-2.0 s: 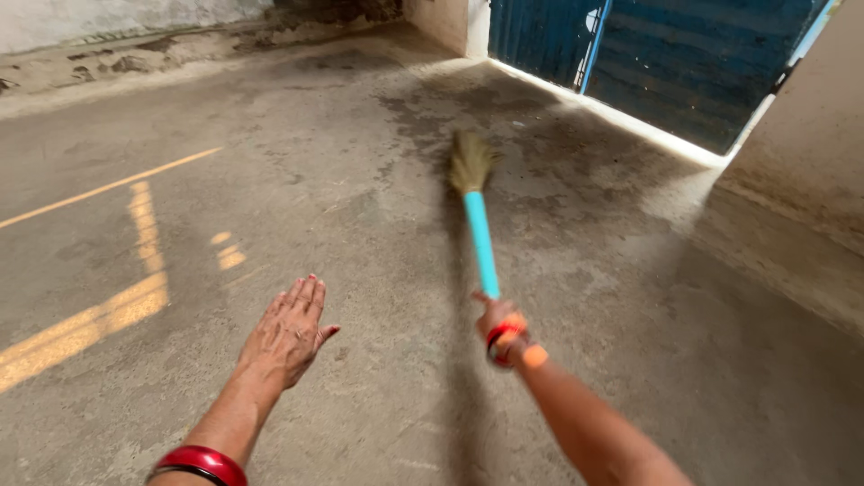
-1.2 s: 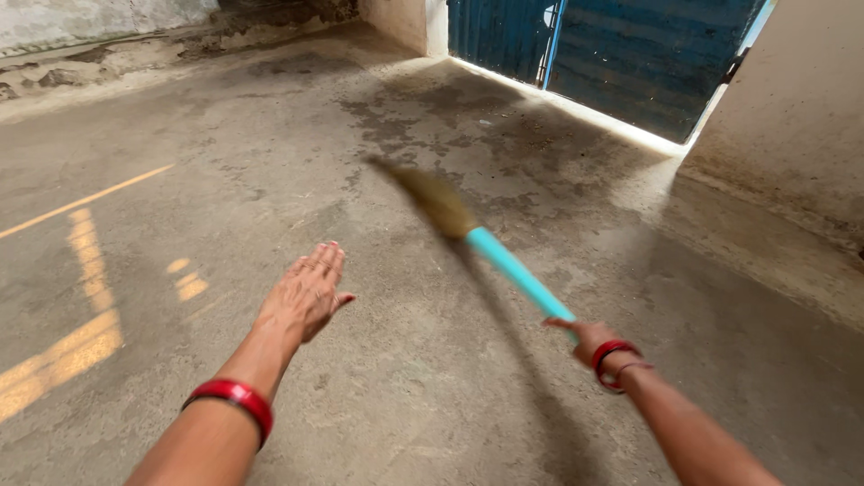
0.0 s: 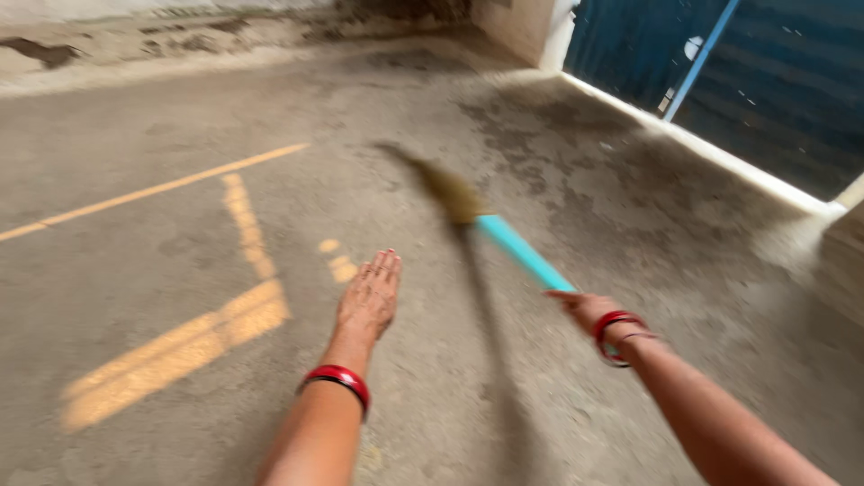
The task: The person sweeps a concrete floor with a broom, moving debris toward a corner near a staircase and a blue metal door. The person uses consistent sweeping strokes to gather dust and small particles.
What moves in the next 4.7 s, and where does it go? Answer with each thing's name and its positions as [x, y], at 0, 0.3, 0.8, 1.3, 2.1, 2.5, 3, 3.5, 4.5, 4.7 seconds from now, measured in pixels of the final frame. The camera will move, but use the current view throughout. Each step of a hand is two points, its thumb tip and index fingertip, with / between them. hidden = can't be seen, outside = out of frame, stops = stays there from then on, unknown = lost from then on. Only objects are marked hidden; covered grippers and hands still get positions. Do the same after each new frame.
grass broom with turquoise handle: [497, 229] [526, 178] [184, 320] [460, 184] [343, 246] [519, 210] [512, 175] [540, 247] [373, 231] [421, 183]
left hand: [390, 289]/[396, 255] [365, 272]/[356, 233] [305, 261]/[303, 226] [329, 271]/[316, 238] [411, 231]/[407, 199] [449, 231]/[444, 198] [438, 200]/[430, 165] [436, 209]/[426, 182] [388, 196]/[381, 166] [376, 198]/[369, 170]
right hand: [564, 306]/[547, 294] [515, 275]/[523, 249] [367, 333]/[333, 338] [520, 257]/[496, 247] [483, 299]/[450, 297] [596, 293]/[572, 281] [559, 286]/[535, 267] [677, 334]/[640, 325] [480, 263]/[444, 259] [525, 248]/[495, 238]

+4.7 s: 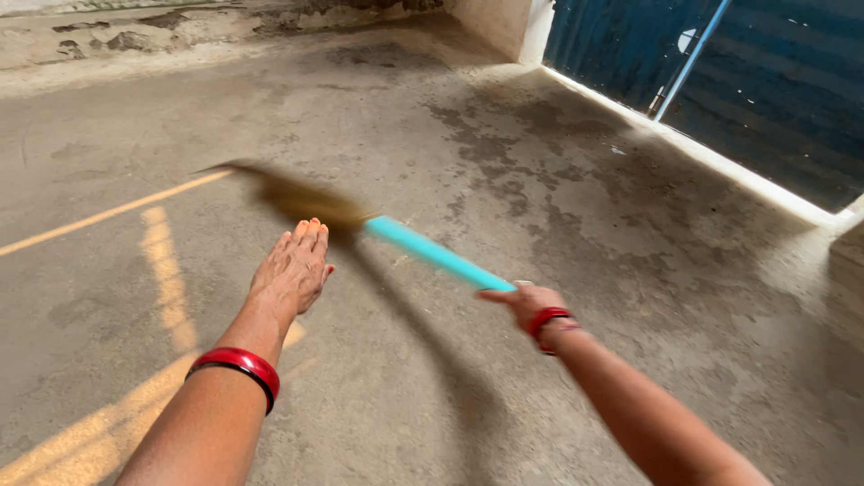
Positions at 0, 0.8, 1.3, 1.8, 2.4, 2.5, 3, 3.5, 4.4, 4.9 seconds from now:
grass broom with turquoise handle: [391, 231] [234, 216] [395, 203] [363, 155] [232, 215] [328, 185] [460, 119] [215, 192] [415, 144] [100, 224]
left hand: [331, 264]/[321, 227] [283, 247]/[271, 211] [296, 247]/[279, 207] [236, 259]/[221, 217] [219, 271]/[203, 235] [224, 276]/[216, 236] [345, 217]/[330, 235] [262, 259]/[248, 267] [400, 224]/[391, 208] [168, 274]/[132, 269]
right hand: [519, 307]/[484, 294] [407, 310]/[376, 304] [481, 284]/[460, 276] [424, 286]/[404, 269] [365, 262]/[340, 261] [424, 250]/[396, 244] [455, 214]/[470, 169] [410, 178]/[420, 144] [468, 158]/[482, 111] [417, 168]/[421, 133]

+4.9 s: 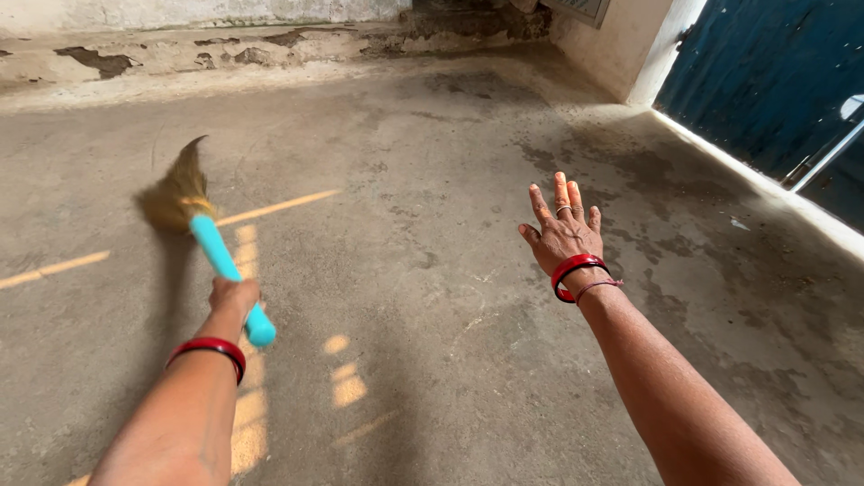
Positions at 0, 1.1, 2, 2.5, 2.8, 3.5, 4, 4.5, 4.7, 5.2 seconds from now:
grass broom with turquoise handle: [207, 235] [261, 167] [396, 211] [333, 172] [165, 238] [412, 195] [263, 171] [371, 191] [458, 191] [407, 149]
left hand: [254, 290]/[225, 279] [289, 262]/[257, 228] [461, 272]/[419, 260] [373, 246]/[346, 225] [251, 271]/[203, 272] [417, 268]/[403, 240] [287, 272]/[260, 236] [368, 268]/[350, 236] [443, 264]/[433, 230] [418, 233]/[394, 205]
right hand: [522, 225]/[532, 186] [476, 213]/[487, 185] [521, 227]/[530, 214] [495, 220]/[504, 204] [412, 226]/[420, 212] [465, 207]/[477, 191] [338, 213]/[352, 177] [424, 211]/[435, 189] [465, 200]/[475, 181] [453, 192]/[462, 162]

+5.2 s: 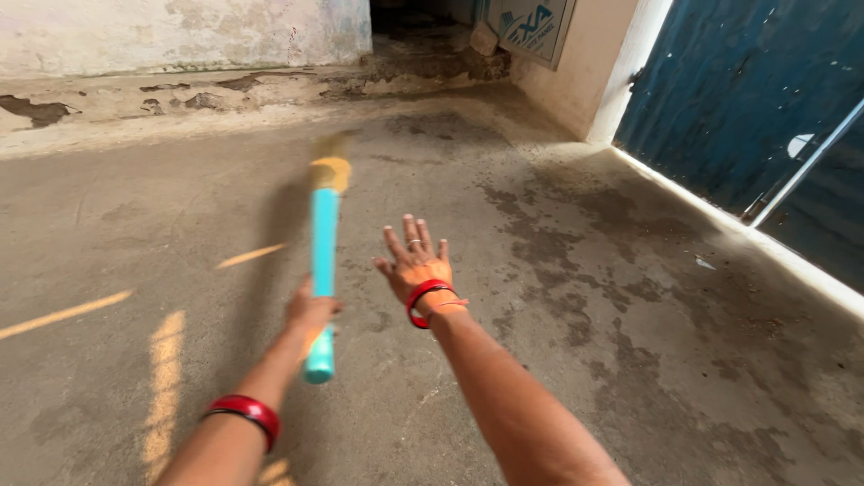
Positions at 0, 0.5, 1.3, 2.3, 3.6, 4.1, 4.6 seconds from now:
grass broom with turquoise handle: [325, 212] [311, 249] [423, 215] [508, 258] [570, 286] [452, 226] [564, 268]
left hand: [339, 307]/[315, 274] [309, 330]/[294, 299] [418, 288]/[411, 272] [487, 325]/[478, 299] [564, 337]/[539, 295] [477, 293]/[460, 281] [570, 323]/[558, 320]
right hand: [375, 261]/[387, 226] [402, 274]/[414, 252] [498, 264]/[511, 244] [527, 274]/[541, 259] [566, 262]/[579, 247] [549, 254]/[559, 243] [567, 296]/[570, 328]

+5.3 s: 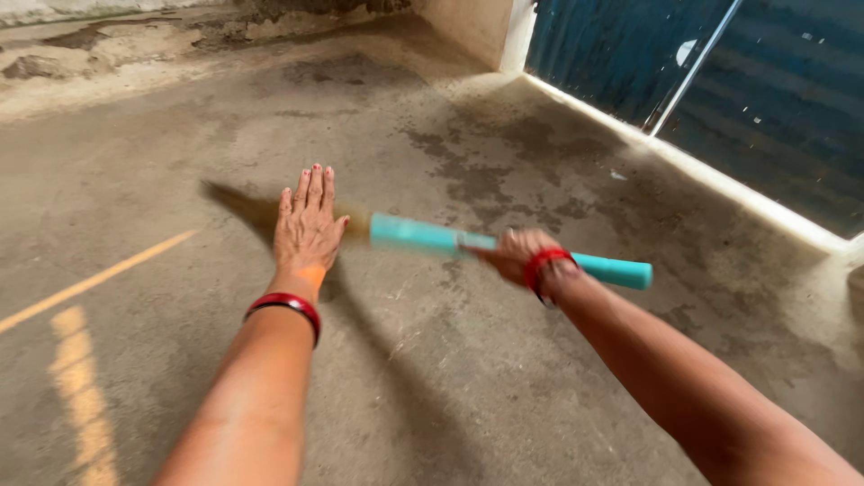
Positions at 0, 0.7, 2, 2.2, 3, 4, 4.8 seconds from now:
grass broom with turquoise handle: [394, 232] [554, 195] [366, 137] [181, 175] [339, 154] [147, 174] [38, 121]
left hand: [347, 216]/[327, 168] [324, 215]/[301, 175] [159, 240]/[129, 208] [136, 236]/[102, 199] [111, 239]/[65, 206] outside outside
right hand: [494, 264]/[473, 247] [587, 266]/[589, 243] [407, 216]/[393, 189] [290, 231]/[261, 226] [368, 215]/[354, 192] [222, 215]/[229, 209] [189, 199]/[164, 195]

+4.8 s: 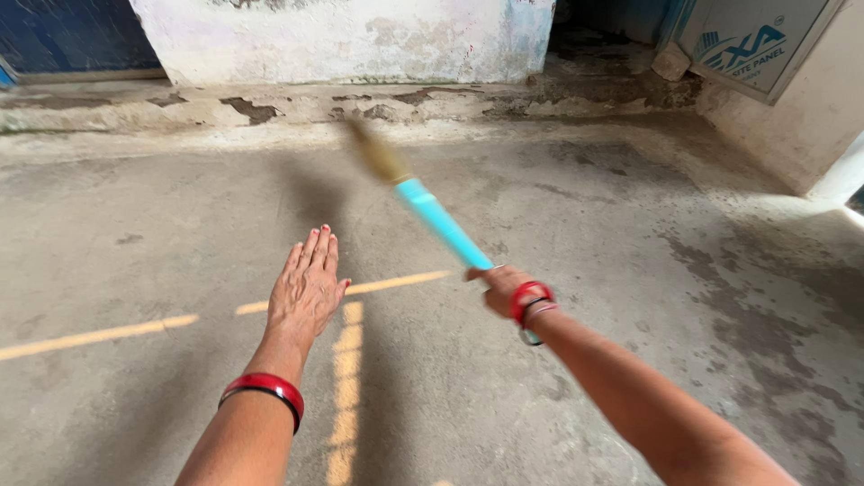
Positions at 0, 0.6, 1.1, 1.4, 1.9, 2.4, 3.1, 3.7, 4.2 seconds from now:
grass broom with turquoise handle: [419, 200] [415, 242] [666, 284] [590, 220] [534, 274] [734, 287] [428, 257] [742, 299] [797, 278]
left hand: [346, 280]/[331, 235] [317, 318]/[327, 279] [316, 290]/[329, 249] [314, 280]/[322, 238] [352, 297]/[365, 259] [401, 308]/[413, 272] [413, 266]/[421, 224] [588, 301]/[599, 257] [676, 309]/[689, 262]
right hand: [497, 294]/[475, 281] [461, 293]/[447, 290] [667, 349]/[657, 325] [616, 310]/[601, 288] [638, 356]/[605, 336] [702, 355]/[698, 335] [455, 329]/[447, 319] [745, 383]/[739, 371] [731, 360]/[730, 345]

